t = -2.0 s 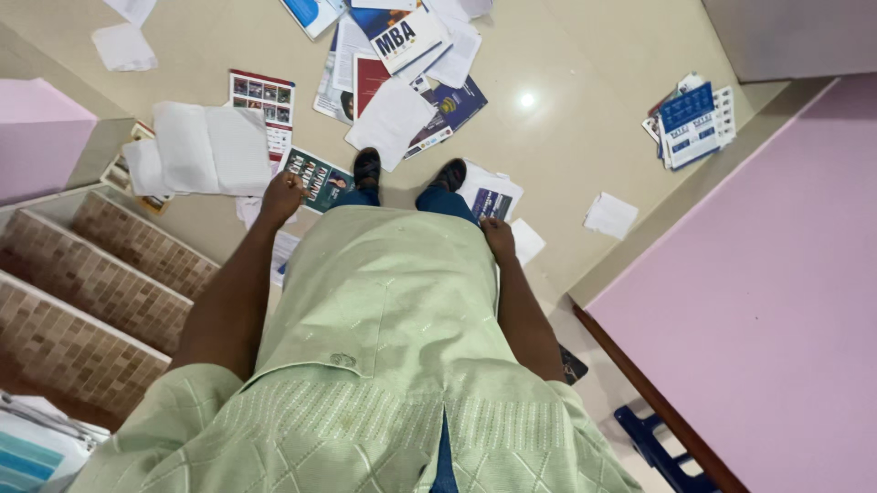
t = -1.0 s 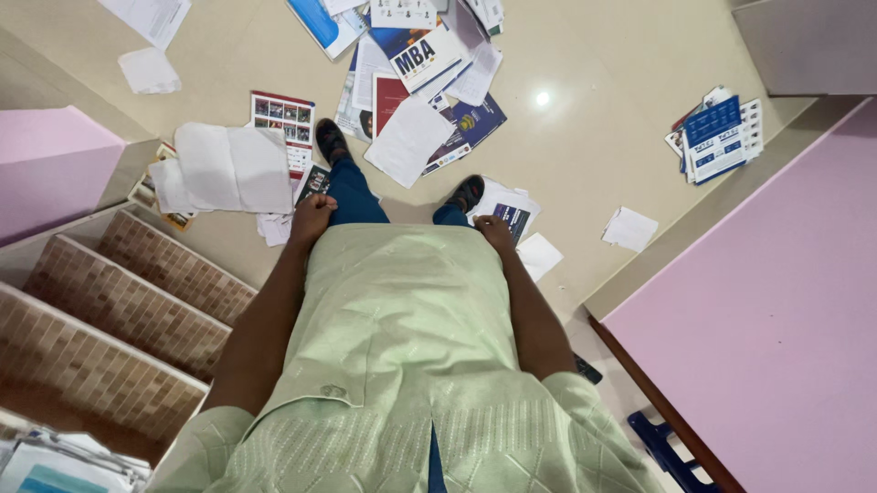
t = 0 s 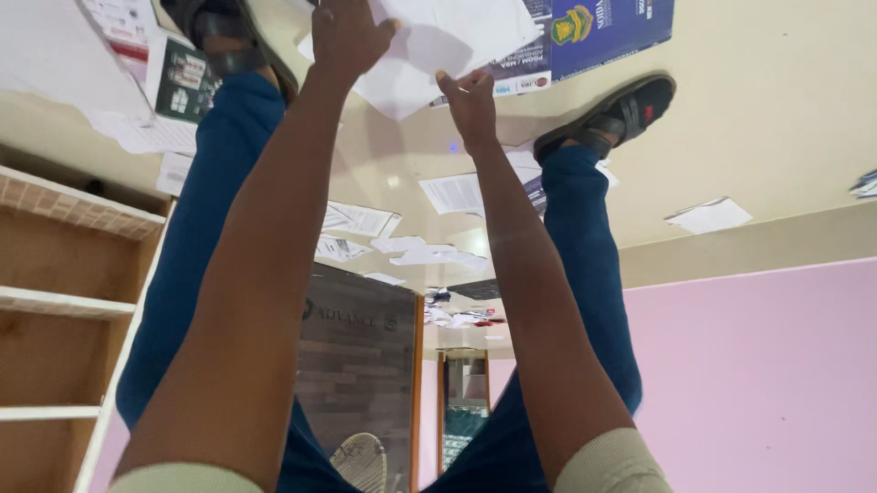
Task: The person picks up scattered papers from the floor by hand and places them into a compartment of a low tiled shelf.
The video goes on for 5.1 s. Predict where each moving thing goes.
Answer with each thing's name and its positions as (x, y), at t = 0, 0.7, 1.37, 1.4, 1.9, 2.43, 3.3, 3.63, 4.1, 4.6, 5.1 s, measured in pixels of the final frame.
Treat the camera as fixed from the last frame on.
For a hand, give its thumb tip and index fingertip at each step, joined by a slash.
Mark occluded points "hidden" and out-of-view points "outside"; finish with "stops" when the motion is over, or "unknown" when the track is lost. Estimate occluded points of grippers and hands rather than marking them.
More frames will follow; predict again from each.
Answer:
stack of white sheets and brochures: (425, 41) (455, 86) (496, 37) (495, 36) (487, 68) (467, 28) (416, 30) (412, 48) (407, 25) (404, 8) (563, 83)
left hand: (399, 27)/(366, 2) (452, 105)/(448, 99) (449, 76)/(440, 65) (451, 76)/(441, 64) (459, 89)/(447, 59) (459, 43)/(403, 18) (376, 28)/(313, 9) (358, 40)/(299, 26) (360, 24)/(326, 6) outside (501, 73)/(494, 29)
right hand: (436, 75)/(467, 73) (494, 98)/(511, 90) (524, 82)/(533, 66) (523, 78)/(532, 62) (519, 72)/(519, 68) (503, 34)/(547, 22) (431, 53)/(454, 41) (424, 89)/(435, 78) (419, 88)/(425, 76) (417, 34)/(447, 23) (530, 118)/(530, 111)

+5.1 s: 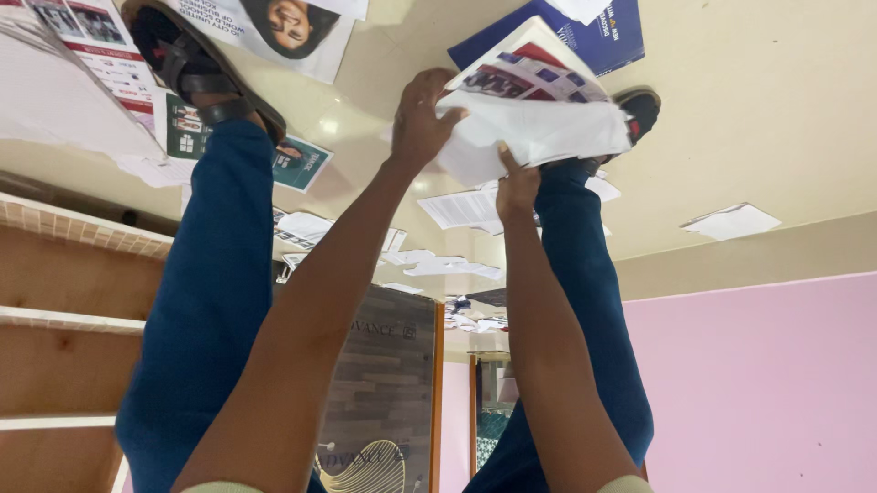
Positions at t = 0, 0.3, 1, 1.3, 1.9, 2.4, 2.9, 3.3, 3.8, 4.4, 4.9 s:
stack of white sheets and brochures: (528, 120) (548, 84) (396, 305) outside outside outside outside outside outside outside outside
left hand: (462, 115)/(450, 76) (492, 56)/(485, 13) (359, 314)/(356, 274) outside/(255, 487) outside outside outside outside outside outside outside
right hand: (504, 150)/(507, 142) (535, 121)/(541, 102) (413, 347)/(434, 313) outside unknown

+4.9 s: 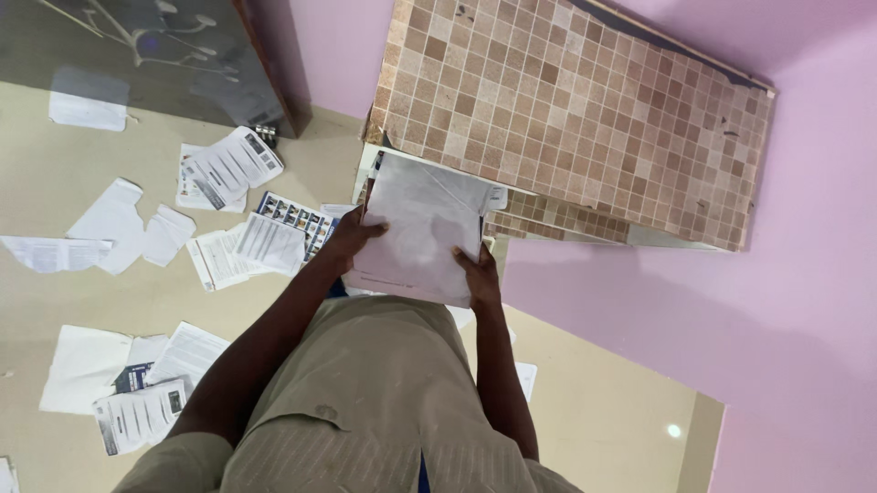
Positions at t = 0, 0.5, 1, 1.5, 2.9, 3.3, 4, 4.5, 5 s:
stack of white sheets and brochures: (422, 230) (432, 220) (431, 202) (434, 194) stops
left hand: (388, 226)/(383, 210) (392, 220)/(392, 217) (377, 185)/(382, 186) (401, 200)/(405, 207) (346, 265)/(330, 267) (258, 321)/(242, 332) (309, 305)/(298, 309) (323, 394)/(332, 397) (338, 413)/(337, 416)
right hand: (455, 251)/(460, 239) (467, 226)/(468, 217) (478, 203)/(476, 199) (467, 213)/(449, 216) (444, 279)/(447, 291) (431, 343)/(431, 353) (396, 252)/(394, 249) (449, 299)/(450, 300) (408, 298)/(408, 292)

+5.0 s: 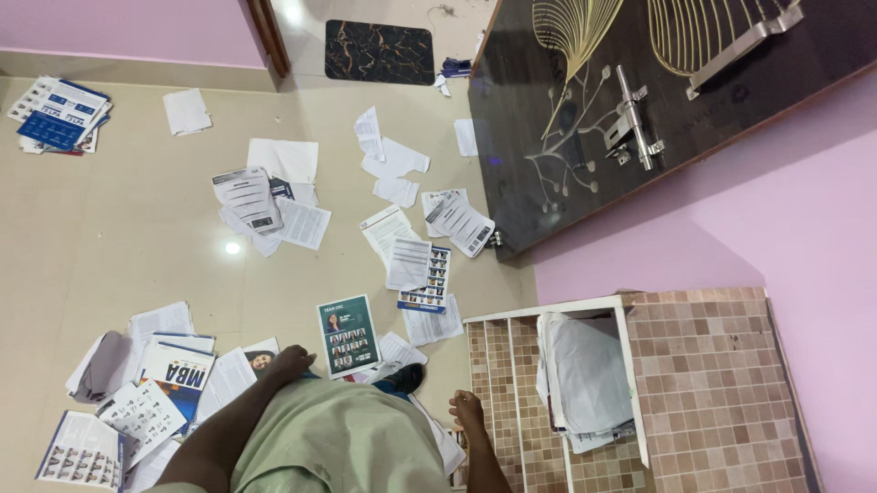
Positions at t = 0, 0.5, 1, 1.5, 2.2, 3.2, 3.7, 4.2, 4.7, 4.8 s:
left hand: (324, 350)/(313, 352) (219, 394)/(213, 406) (155, 452)/(150, 459) (153, 352)/(154, 360) (160, 223)/(166, 229) (143, 211)/(135, 209) (129, 197)/(129, 203) (120, 213)/(121, 209) (123, 220)/(127, 228) (119, 219)/(124, 225)
right hand: (451, 383)/(451, 384) (376, 392)/(375, 398) (323, 343)/(328, 351) (302, 305)/(312, 313) (296, 228)/(299, 237) (285, 223)/(287, 228) (281, 235)/(284, 240) (273, 237)/(275, 239) (253, 252)/(261, 252) (254, 251)/(258, 254)

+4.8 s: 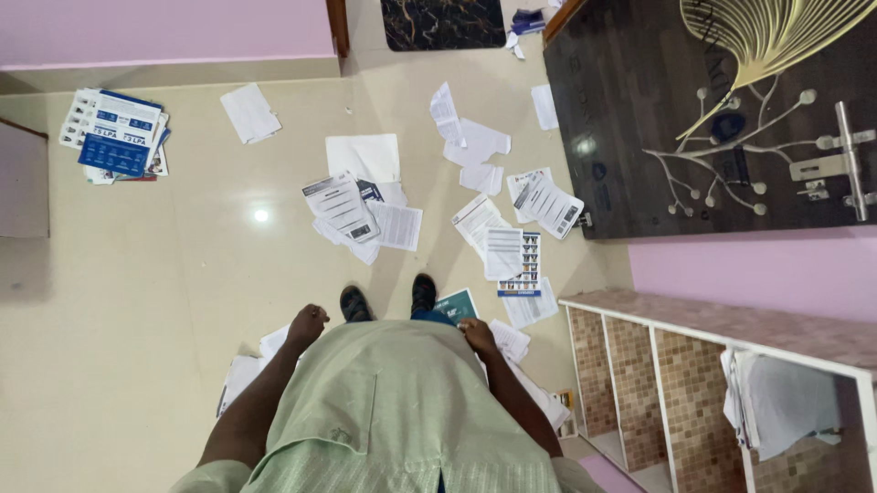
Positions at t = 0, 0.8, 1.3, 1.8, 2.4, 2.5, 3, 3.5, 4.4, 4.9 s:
left hand: (328, 306)/(330, 309) (355, 289)/(351, 291) (380, 300)/(374, 308) (392, 292)/(384, 300) (379, 287)/(373, 294) (376, 292)/(371, 298) (371, 296)/(366, 302) (379, 302)/(375, 311) stops
right hand: (460, 319)/(457, 317) (479, 275)/(479, 265) (503, 263)/(494, 260) (492, 250)/(487, 246) (491, 286)/(493, 290) (487, 281)/(489, 285) (478, 261)/(475, 263) (477, 262)/(482, 268) (481, 265)/(481, 269) (479, 272)/(478, 269)

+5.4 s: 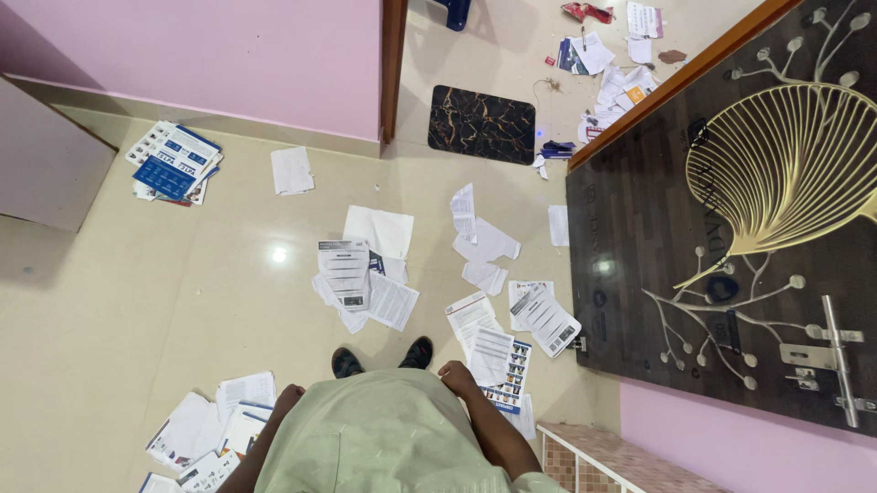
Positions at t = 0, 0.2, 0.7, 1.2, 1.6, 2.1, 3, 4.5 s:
left hand: (321, 384)/(310, 387) (322, 385)/(308, 387) (318, 374)/(307, 377) (304, 380)/(301, 382) (296, 358)/(299, 363) (364, 314)/(358, 323) (375, 319)/(372, 321) (348, 278)/(342, 281)
right hand: (435, 380)/(436, 371) (434, 381)/(436, 372) (429, 381)/(433, 371) (442, 363)/(443, 358) (447, 340)/(447, 333) (474, 292)/(464, 291) (476, 268)/(472, 266) (373, 279)/(389, 277)

